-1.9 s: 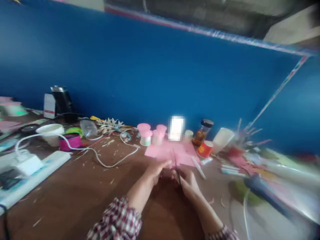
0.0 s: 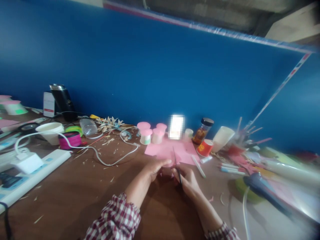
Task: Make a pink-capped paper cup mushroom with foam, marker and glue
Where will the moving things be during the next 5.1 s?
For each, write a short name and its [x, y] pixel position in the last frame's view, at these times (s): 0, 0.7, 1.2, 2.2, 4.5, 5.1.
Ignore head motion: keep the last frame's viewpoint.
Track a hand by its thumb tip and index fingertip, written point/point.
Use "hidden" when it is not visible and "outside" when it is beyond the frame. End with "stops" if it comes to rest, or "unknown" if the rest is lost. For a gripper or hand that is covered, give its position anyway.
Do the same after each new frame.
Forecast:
left hand: [172, 160]/[170, 162] [172, 161]/[169, 162] [171, 161]/[169, 161] [172, 162]/[170, 160] [168, 163]/[167, 157] [166, 165]/[165, 159]

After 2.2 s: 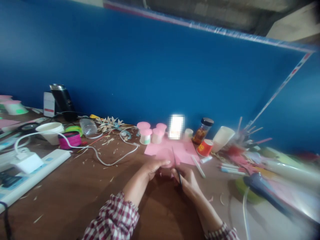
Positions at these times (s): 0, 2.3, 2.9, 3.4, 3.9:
left hand: [172, 162]/[170, 160] [168, 163]/[166, 157] stops
right hand: [171, 171]/[174, 177] [169, 173]/[169, 173] stops

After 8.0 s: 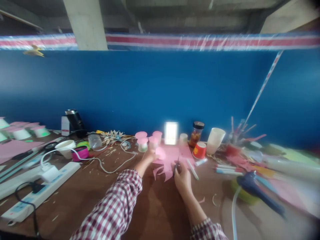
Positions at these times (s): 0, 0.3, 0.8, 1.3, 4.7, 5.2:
black-handled scissors: [178, 163] [177, 162] [181, 164] [182, 165] [164, 167] [162, 165]
pink foam circle: [160, 153] [160, 154] [169, 155] stops
left hand: [159, 156]/[157, 156] [158, 158]/[156, 153] [164, 159]/[163, 160] [169, 174]/[165, 175] [122, 235]/[127, 238] [162, 168]/[164, 170]
right hand: [173, 164]/[173, 162] [173, 163]/[173, 162] [177, 160]/[176, 161] [177, 160]/[177, 163] [163, 174]/[167, 174] [164, 176]/[163, 173]

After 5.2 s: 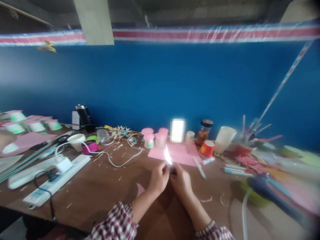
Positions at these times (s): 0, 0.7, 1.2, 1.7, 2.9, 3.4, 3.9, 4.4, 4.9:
black-handled scissors: [170, 162] [186, 154] [187, 155] [184, 156] [188, 156] [185, 160] [184, 160] [177, 163] [172, 168]
pink foam circle: [175, 153] [175, 153] [173, 152] [168, 147] [177, 157] [177, 157] [178, 157] [166, 147] [164, 146]
left hand: [169, 165]/[171, 167] [173, 157]/[174, 159] [170, 153]/[170, 156] [165, 149]/[164, 150] [175, 158]/[172, 162] [174, 159]/[170, 164] [175, 160]/[172, 163] [164, 151]/[162, 153] [161, 149]/[159, 150]
right hand: [171, 173]/[170, 170] [186, 159]/[187, 155] [185, 158]/[186, 157] [185, 160]/[185, 158] [183, 158]/[186, 156] [181, 158]/[186, 155] [181, 158]/[185, 155] [174, 161]/[175, 160] [167, 171]/[167, 167]

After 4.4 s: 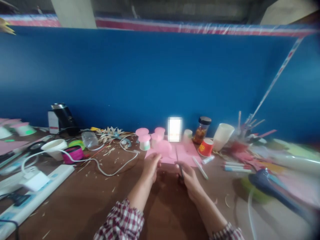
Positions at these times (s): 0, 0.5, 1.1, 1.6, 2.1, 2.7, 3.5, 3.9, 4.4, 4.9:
black-handled scissors: [179, 166] [173, 173] [172, 172] [173, 172] [173, 171] [174, 172] [176, 166] [181, 166] stops
right hand: [176, 165]/[175, 163] [168, 176]/[167, 172] [168, 176]/[167, 171] [168, 176]/[167, 171] [168, 174]/[168, 171] [168, 174]/[168, 172] [175, 172]/[177, 169] [175, 167]/[180, 161] [181, 164]/[184, 168] [179, 165]/[182, 165]

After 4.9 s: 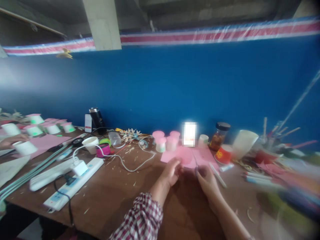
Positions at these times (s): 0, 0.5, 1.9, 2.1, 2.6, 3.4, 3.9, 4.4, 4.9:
black-handled scissors: [197, 169] [198, 167] [198, 168] [196, 170] [190, 171] [187, 177] stops
pink foam circle: [184, 156] [189, 160] [182, 156] [182, 157] [180, 155] [176, 151] [181, 154] stops
left hand: [182, 159]/[179, 160] [186, 163]/[183, 164] [182, 161]/[179, 163] [181, 160]/[178, 163] [181, 160]/[179, 162] [175, 155]/[172, 156] [179, 158]/[176, 161] stops
right hand: [195, 169]/[198, 169] [197, 169]/[199, 166] [195, 170]/[196, 165] [194, 173]/[195, 165] [189, 175]/[188, 169] [184, 177]/[182, 176] stops

